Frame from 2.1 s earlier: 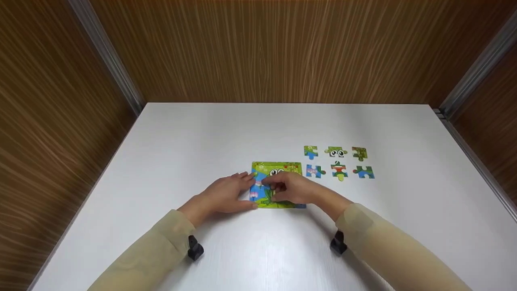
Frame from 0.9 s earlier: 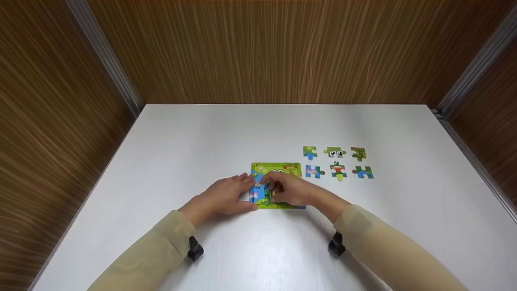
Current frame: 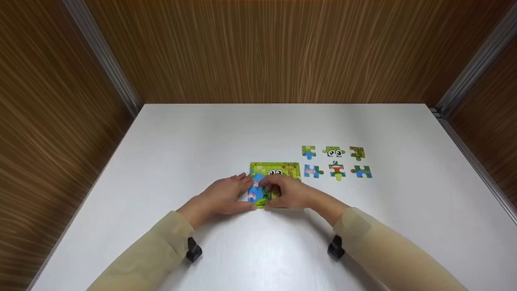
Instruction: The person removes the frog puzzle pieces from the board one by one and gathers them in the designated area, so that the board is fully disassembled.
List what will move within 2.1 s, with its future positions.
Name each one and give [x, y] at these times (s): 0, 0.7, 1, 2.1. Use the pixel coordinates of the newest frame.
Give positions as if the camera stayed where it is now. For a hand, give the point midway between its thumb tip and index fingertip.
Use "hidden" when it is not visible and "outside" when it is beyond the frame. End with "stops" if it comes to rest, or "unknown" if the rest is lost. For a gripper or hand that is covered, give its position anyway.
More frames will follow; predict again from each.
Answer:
blue and green corner puzzle piece with pink lotus: [258, 196] [259, 194] [259, 191] [267, 179]
right hand: [266, 195] [266, 191] [267, 187] [276, 177]

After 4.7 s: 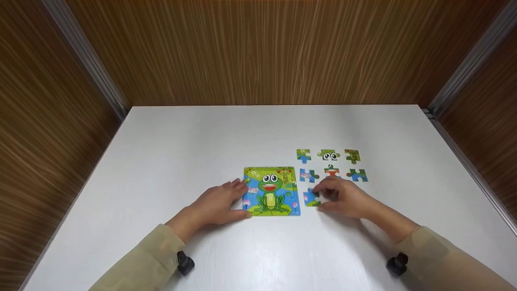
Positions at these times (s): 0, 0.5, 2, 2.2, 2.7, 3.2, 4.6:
right hand: [320, 199] [308, 193] [275, 202] stops

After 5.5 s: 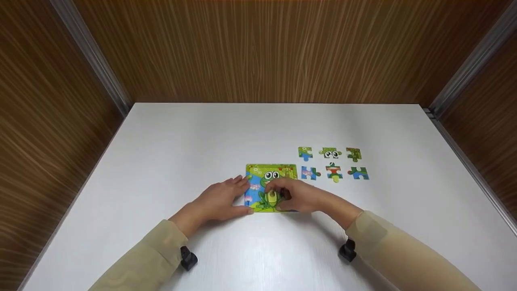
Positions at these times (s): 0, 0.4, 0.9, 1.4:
right hand: [275, 199] [274, 202] [274, 196] [279, 188]

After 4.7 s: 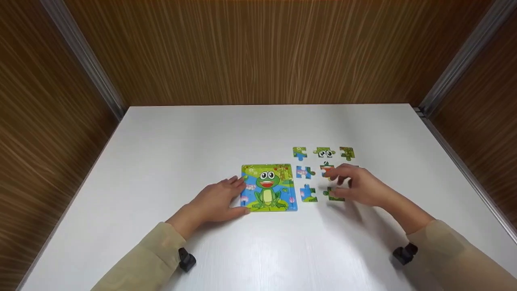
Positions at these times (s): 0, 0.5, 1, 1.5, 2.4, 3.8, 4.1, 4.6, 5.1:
blue corner puzzle piece with green frog leg: [285, 200] [285, 200] [285, 200] [284, 200] [286, 197] [299, 193] [309, 190] [333, 188] [352, 191]
right hand: [330, 184] [296, 189] [285, 196] [284, 198] [285, 200] [302, 193] [312, 190] [334, 185] [356, 190]

